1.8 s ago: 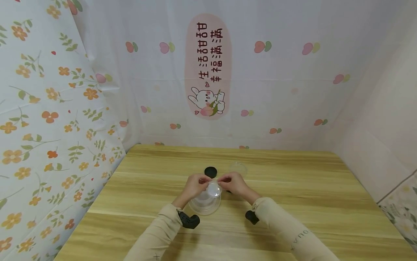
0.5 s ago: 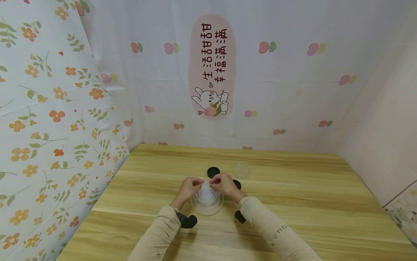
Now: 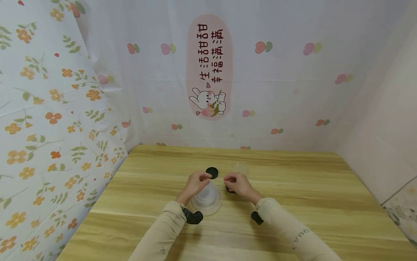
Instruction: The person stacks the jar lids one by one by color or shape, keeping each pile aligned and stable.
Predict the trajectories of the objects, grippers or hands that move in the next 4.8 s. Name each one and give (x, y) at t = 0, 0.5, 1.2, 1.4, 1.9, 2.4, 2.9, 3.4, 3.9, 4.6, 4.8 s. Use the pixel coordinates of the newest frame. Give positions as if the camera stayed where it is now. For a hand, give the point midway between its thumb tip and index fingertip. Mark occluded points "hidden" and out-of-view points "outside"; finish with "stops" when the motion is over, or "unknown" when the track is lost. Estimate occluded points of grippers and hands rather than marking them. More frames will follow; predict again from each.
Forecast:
wider clear plastic lid: (240, 170) (240, 170) (240, 170) (240, 170) (241, 170) (247, 172) (248, 173) (246, 173) (242, 169) (235, 166) (231, 168)
left hand: (213, 179) (230, 175) (236, 171) (237, 172) (238, 174) (244, 176) (245, 175) (241, 174) (237, 168) (227, 164) (224, 166)
right hand: (226, 182) (246, 175) (253, 172) (250, 171) (252, 172) (260, 174) (260, 175) (259, 173) (253, 169) (244, 167) (241, 168)

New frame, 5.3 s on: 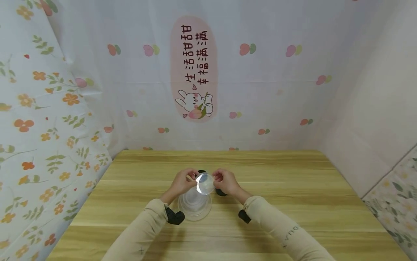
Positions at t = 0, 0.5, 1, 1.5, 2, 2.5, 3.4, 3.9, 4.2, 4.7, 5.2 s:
wider clear plastic lid: (205, 183) (197, 190) (194, 193) stops
left hand: (199, 180) (192, 187) (189, 191) (190, 190) (190, 187) (191, 176) (196, 177) (195, 179) (197, 179) (197, 172) (205, 168)
right hand: (216, 181) (208, 188) (204, 190) (203, 189) (204, 187) (208, 175) (209, 175) (208, 176) (207, 177) (207, 172) (215, 168)

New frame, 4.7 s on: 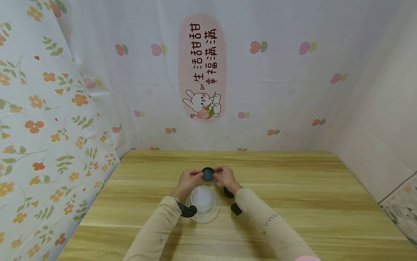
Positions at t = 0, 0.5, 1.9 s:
black round lid: (208, 174) (216, 170) (230, 187)
left hand: (204, 174) (213, 170) (227, 186)
right hand: (215, 174) (223, 169) (239, 186)

